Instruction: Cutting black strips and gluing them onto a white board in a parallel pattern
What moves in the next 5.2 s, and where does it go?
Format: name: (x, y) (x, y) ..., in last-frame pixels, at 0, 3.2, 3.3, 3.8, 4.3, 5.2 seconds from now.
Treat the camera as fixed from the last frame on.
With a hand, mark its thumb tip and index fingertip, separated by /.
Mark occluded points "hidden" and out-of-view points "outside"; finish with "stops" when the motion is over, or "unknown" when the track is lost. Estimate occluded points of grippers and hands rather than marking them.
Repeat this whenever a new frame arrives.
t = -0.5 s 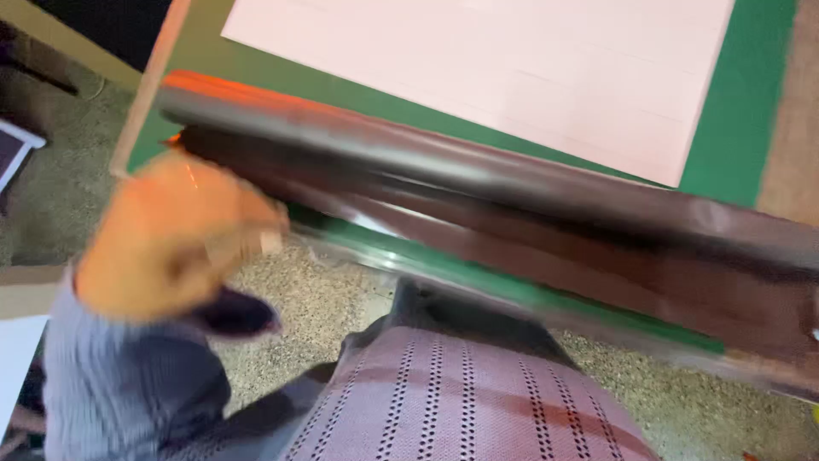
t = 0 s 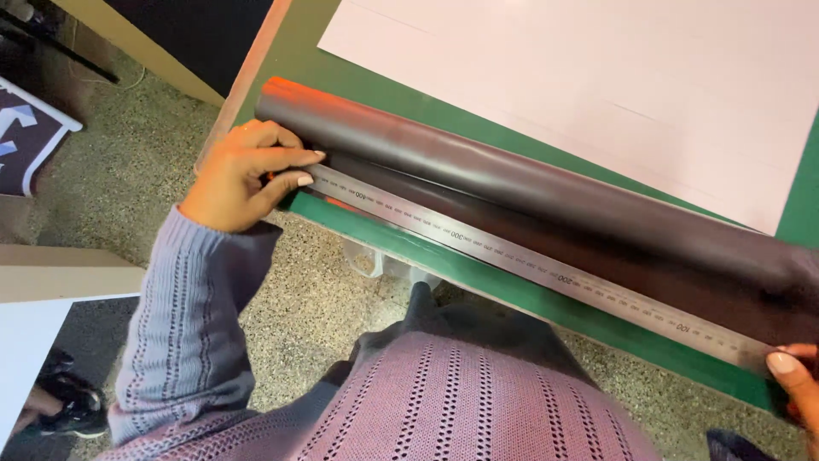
steel ruler: (525, 262) (439, 231) (403, 220) (333, 192) (281, 172) (373, 215)
red utility knife: hidden (551, 186) (410, 187) (304, 159) (282, 152) (365, 186)
left hand: (311, 176)/(324, 158) (375, 280)/(336, 190) (381, 286)/(339, 195) (374, 290)/(344, 200) (363, 284)/(344, 206) (365, 283)/(343, 197)
right hand: (779, 361)/(780, 357) (547, 257)/(551, 157) (442, 230)/(417, 170) (354, 202)/(311, 162) (353, 195)/(295, 159) (420, 234)/(365, 189)

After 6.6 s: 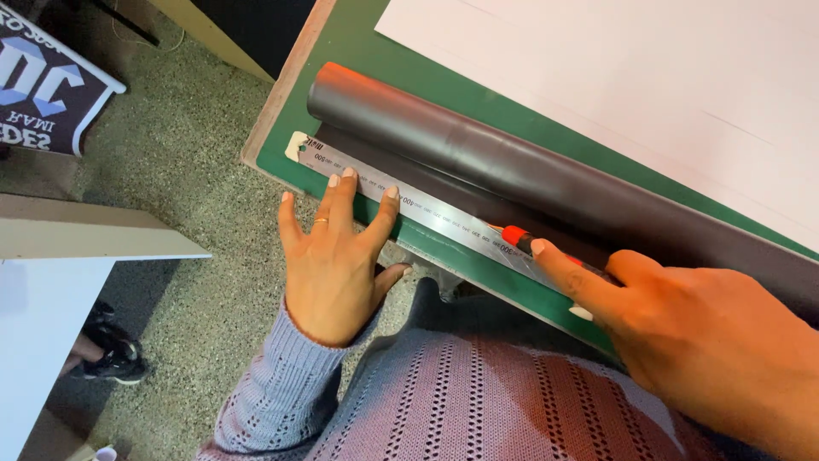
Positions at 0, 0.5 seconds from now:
steel ruler: (493, 245) (509, 252)
red utility knife: (537, 247) (563, 262)
right hand: (628, 321)/(542, 257) (644, 328)/(572, 262)

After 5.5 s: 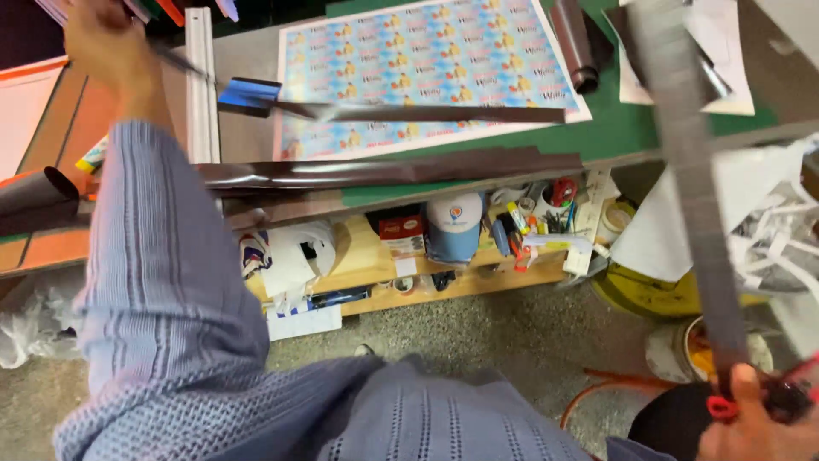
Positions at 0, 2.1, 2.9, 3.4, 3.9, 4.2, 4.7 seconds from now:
steel ruler: (697, 199) (324, 129) stops
roll of black sheet: (36, 202) outside (70, 458) hidden hidden hidden hidden
red utility knife: (781, 394) (416, 404) (364, 446) outside outside (279, 420) (455, 309)
long black strip: (371, 113) (306, 147) stops
left hand: (125, 19)/(116, 14) outside (144, 428)/(156, 409) (237, 309)/(253, 281) (232, 307)/(246, 285) (231, 313)/(240, 295) (224, 331)/(231, 329)
right hand: (743, 371)/(726, 392) (398, 392)/(432, 397) (340, 451)/(365, 447) unknown

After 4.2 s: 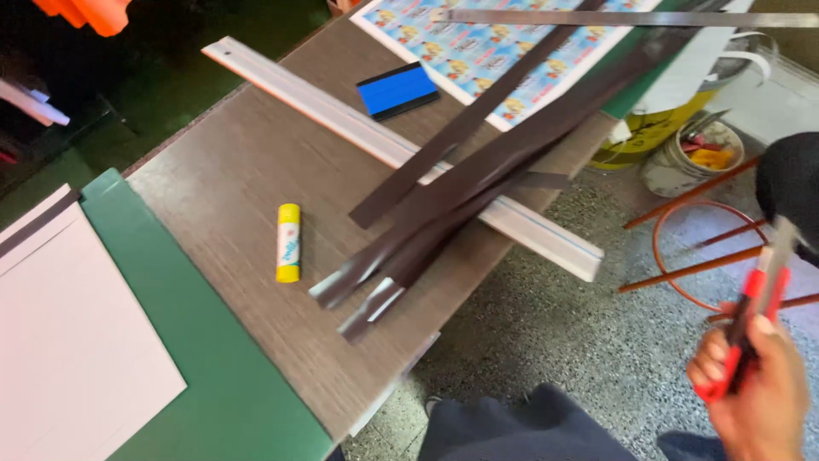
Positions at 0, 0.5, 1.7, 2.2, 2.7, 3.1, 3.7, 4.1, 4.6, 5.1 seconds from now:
steel ruler: (646, 19) (646, 19) (646, 19) (636, 35) (623, 54) (573, 120) (452, 185) stops
red utility knife: (755, 314) outside hidden hidden hidden hidden hidden hidden hidden hidden
long black strip: (480, 111) (480, 111) (480, 111) (524, 73) (562, 102) (349, 380) (320, 457) outside outside outside
left hand: (371, 385)/(363, 363) (449, 375)/(453, 368) (395, 235)/(378, 216) (382, 246)/(357, 233) (437, 214)/(443, 217) outside outside outside outside outside
right hand: (756, 322)/(730, 318) outside unknown

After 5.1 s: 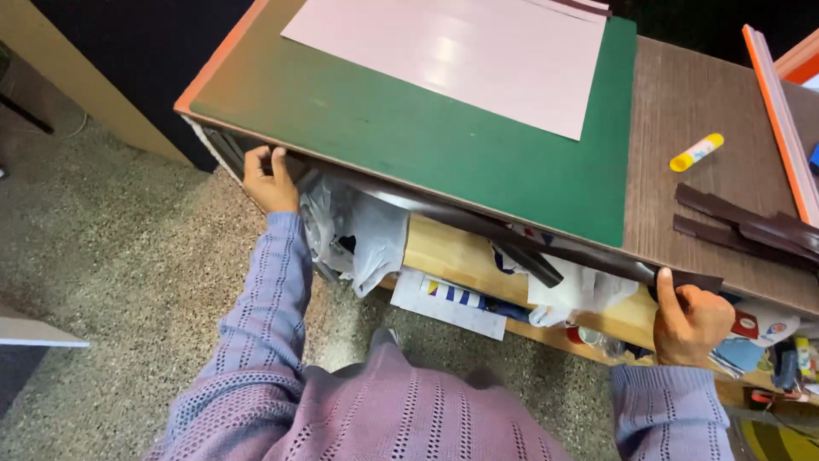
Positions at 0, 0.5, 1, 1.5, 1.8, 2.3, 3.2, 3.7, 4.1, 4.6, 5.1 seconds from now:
long black strip: (480, 224) (484, 259) (508, 277) (542, 312) (524, 296) (504, 222) (482, 215) hidden hidden hidden hidden
white board: (461, 51) (461, 51) (461, 51) (461, 51) (461, 51) (461, 51) (461, 51) (459, 23) (438, 73) (432, 87) (444, 88)
left hand: (276, 149)/(273, 153) (263, 172)/(262, 163) (329, 203)/(328, 205) (415, 327)/(408, 323) (335, 268)/(337, 265) (321, 156)/(307, 162) (247, 121)/(245, 126) (425, 72)/(428, 36) (405, 146)/(412, 92) (393, 161)/(390, 88) (339, 176)/(330, 158)
right hand: (667, 270)/(682, 319) (692, 304)/(694, 302) (691, 311)/(701, 309) (694, 314)/(727, 299) (722, 332)/(750, 342) (719, 287)/(731, 301) (713, 288)/(722, 294) (696, 342)/(697, 341) (686, 322)/(692, 323) (687, 301)/(700, 300) (673, 304)/(693, 301)

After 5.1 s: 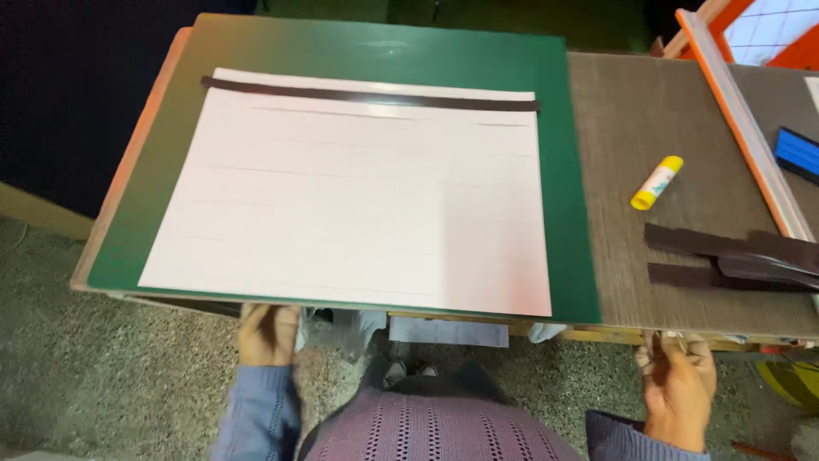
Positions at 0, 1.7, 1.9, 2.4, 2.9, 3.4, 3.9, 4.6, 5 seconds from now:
long black strip: hidden (413, 239) (400, 207) (415, 213) stops
glue stick: (657, 183) (657, 183) (657, 183) (674, 205) (527, 221) (238, 254) (245, 225) (161, 246) (314, 221)
yellow glue cap: (673, 164) (673, 164) (673, 164) (544, 191) (410, 219) (271, 248) (116, 172) (226, 312) (155, 306)
left hand: (277, 301)/(262, 282) (106, 228)/(94, 231) (145, 175)/(130, 171) (108, 224)/(107, 177) (124, 251)/(147, 217) (191, 242)/(203, 217) (73, 149)/(79, 180) (42, 303)/(116, 277) (64, 305)/(84, 279)

